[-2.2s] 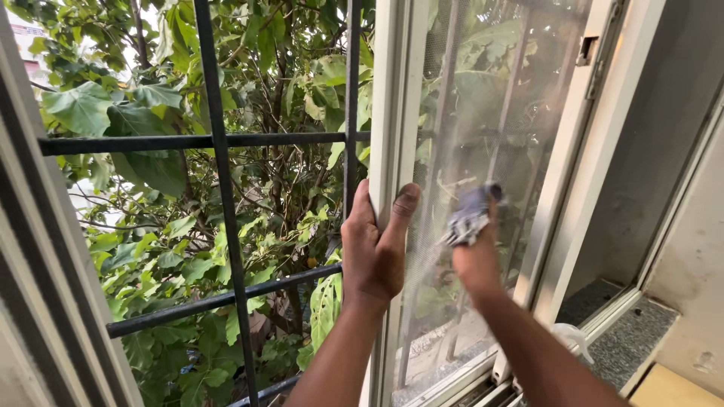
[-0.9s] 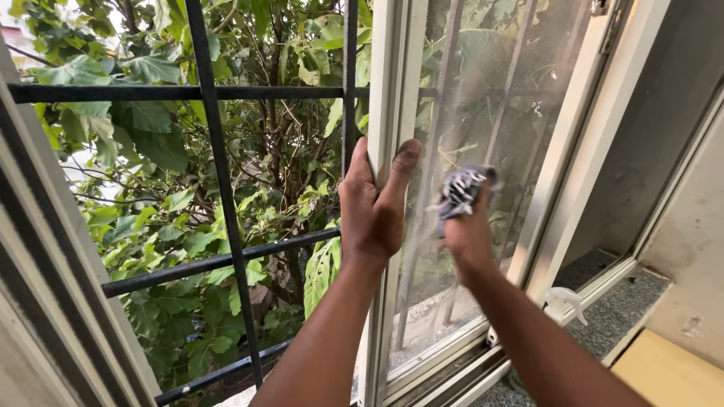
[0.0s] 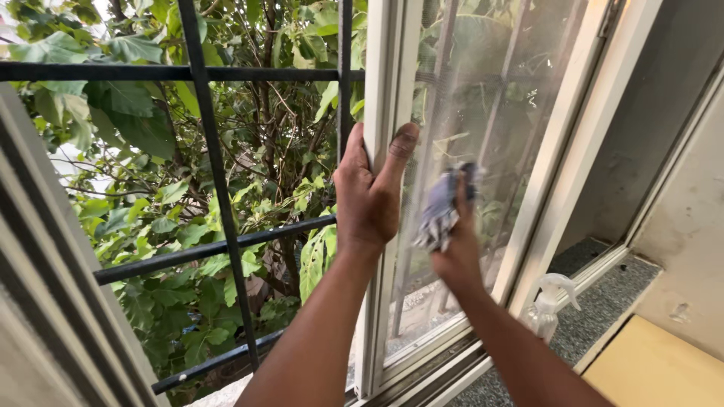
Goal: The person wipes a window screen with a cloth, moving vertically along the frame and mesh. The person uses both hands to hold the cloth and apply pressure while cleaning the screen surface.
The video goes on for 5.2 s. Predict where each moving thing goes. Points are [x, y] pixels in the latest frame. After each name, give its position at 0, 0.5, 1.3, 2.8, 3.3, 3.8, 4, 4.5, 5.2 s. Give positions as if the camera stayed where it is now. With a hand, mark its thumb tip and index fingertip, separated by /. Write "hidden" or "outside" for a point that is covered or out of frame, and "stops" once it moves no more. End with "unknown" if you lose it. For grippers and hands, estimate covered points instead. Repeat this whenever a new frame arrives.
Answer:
dark blue-grey fringed cloth: [446, 206] [433, 216] [466, 220] [354, 203] [357, 231] [358, 218] [373, 216] [460, 214] [448, 219]
left hand: [411, 129]/[401, 131] [404, 141]/[396, 137] [399, 170]/[389, 165] [366, 204]/[342, 193] [387, 228]/[351, 220] [383, 210]/[354, 210] [385, 220]/[344, 199] [479, 244]/[442, 178] [402, 244]/[369, 236]
right hand: [432, 225]/[462, 172] [416, 233]/[447, 183] [441, 240]/[464, 206] [399, 226]/[415, 165] [402, 229]/[415, 171] [404, 234]/[417, 176] [439, 216]/[434, 182] [469, 235]/[458, 211] [449, 235]/[459, 216]

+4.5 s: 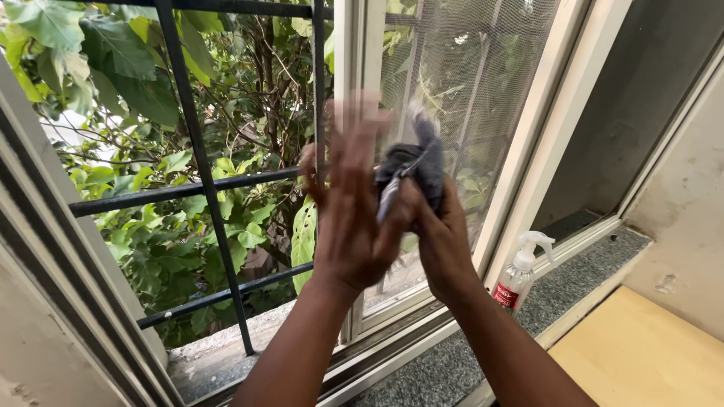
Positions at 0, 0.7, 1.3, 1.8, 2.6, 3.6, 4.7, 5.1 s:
dark blue-grey fringed cloth: [412, 170] [416, 182] [417, 185] [388, 209] [431, 200] [401, 219] [412, 229] [429, 225]
left hand: [407, 189]/[375, 124] [356, 197]/[330, 191] [359, 198]/[323, 184] [358, 201]/[329, 187] [361, 200]/[336, 189] [360, 198]/[328, 184] [359, 201]/[326, 189] [359, 201]/[333, 188]
right hand: [414, 188]/[414, 168] [415, 197]/[426, 179] [417, 190]/[430, 165] [394, 214]/[403, 190] [429, 203]/[451, 179] [391, 241]/[406, 208] [407, 240]/[421, 216] [427, 230]/[442, 200]

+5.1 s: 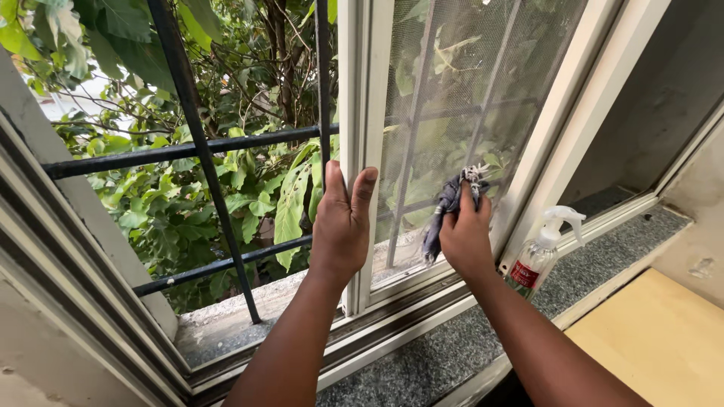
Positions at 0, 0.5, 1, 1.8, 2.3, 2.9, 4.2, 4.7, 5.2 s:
dark blue-grey fringed cloth: [451, 203] [448, 211] [411, 229] [420, 217] [344, 197] [353, 258] [396, 232] [426, 225] [427, 237]
left hand: [371, 177]/[343, 161] [370, 182]/[337, 168] [361, 180]/[341, 170] [363, 177]/[326, 167] [326, 190]/[331, 182] [321, 261]/[320, 228] [371, 262]/[345, 265] stops
right hand: [449, 209]/[467, 176] [442, 230]/[455, 195] [410, 242]/[435, 208] [418, 212]/[448, 196] [338, 252]/[360, 182] [378, 220]/[385, 177] [391, 257]/[408, 213] [408, 240]/[427, 225] [434, 246]/[444, 221]

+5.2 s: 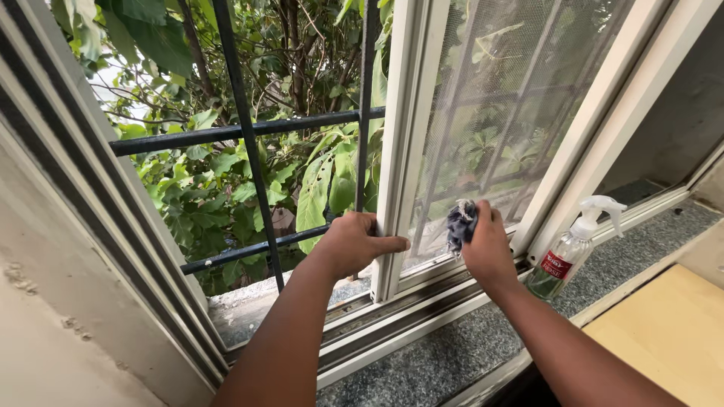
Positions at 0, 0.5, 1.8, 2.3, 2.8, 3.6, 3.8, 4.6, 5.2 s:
dark blue-grey fringed cloth: [460, 225] [448, 245] [430, 199] [446, 137] [455, 113] [467, 72] [412, 70] [424, 52] outside
left hand: [406, 247]/[377, 253] [407, 250]/[379, 255] [407, 217]/[383, 213] [428, 105]/[387, 147] [427, 111]/[394, 152] [403, 83]/[362, 30] [407, 78]/[367, 47] [431, 60]/[405, 62] outside
right hand: [467, 234]/[478, 209] [449, 257]/[444, 234] [435, 209]/[449, 167] [446, 148]/[465, 106] [447, 120]/[471, 83] [453, 71]/[483, 45] [493, 56]/[458, 101] [429, 62]/outside [445, 49]/outside

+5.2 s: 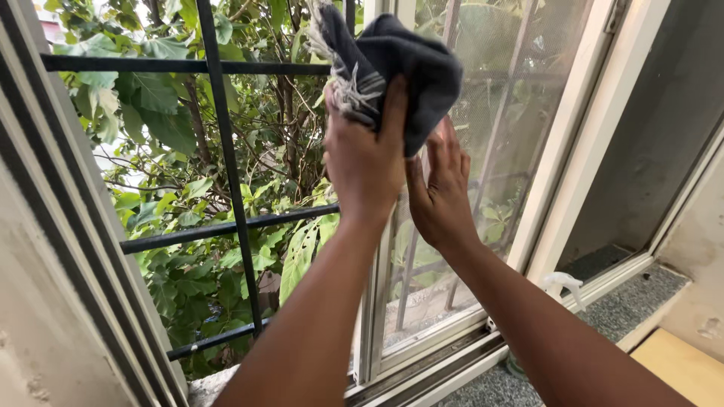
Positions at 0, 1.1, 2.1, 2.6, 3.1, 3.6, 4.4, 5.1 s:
dark blue-grey fringed cloth: [390, 74] [424, 132] [425, 115] [419, 122] [455, 114] [466, 116] [424, 76] [446, 59]
left hand: [398, 94]/[365, 101] [407, 201]/[420, 112] [396, 77]/[394, 83] [398, 82]/[392, 87] [400, 83]/[396, 93] [400, 77]/[396, 96] outside/[348, 7] outside/[363, 19]
right hand: [407, 159]/[427, 117] [429, 149]/[450, 121] [427, 127]/[447, 103] [428, 125]/[440, 95] [445, 118]/[471, 102] [456, 119]/[475, 106] [410, 103]/[427, 66] [435, 85]/[451, 48]

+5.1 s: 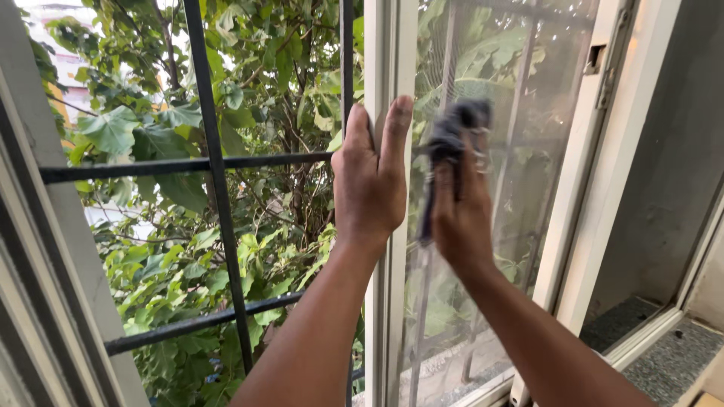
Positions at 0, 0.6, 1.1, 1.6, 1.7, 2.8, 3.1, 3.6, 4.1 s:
dark blue-grey fringed cloth: [455, 138] [446, 122] [463, 127] [494, 180] [479, 171] [375, 147] [394, 131] [406, 175] [407, 193]
left hand: [406, 96]/[371, 107] [416, 43]/[382, 80] [429, 34]/[396, 71] [421, 37]/[395, 74] [419, 41]/[392, 78] [353, 147]/[310, 111] [380, 138]/[374, 132] [413, 153]/[395, 144] [414, 178]/[389, 164]
right hand: [446, 164]/[460, 127] [435, 162]/[448, 113] [464, 149]/[482, 109] [488, 182]/[492, 174] [469, 184]/[468, 173] [404, 187]/[428, 124] [410, 188]/[420, 152] [427, 197]/[446, 144] [423, 203]/[437, 149]

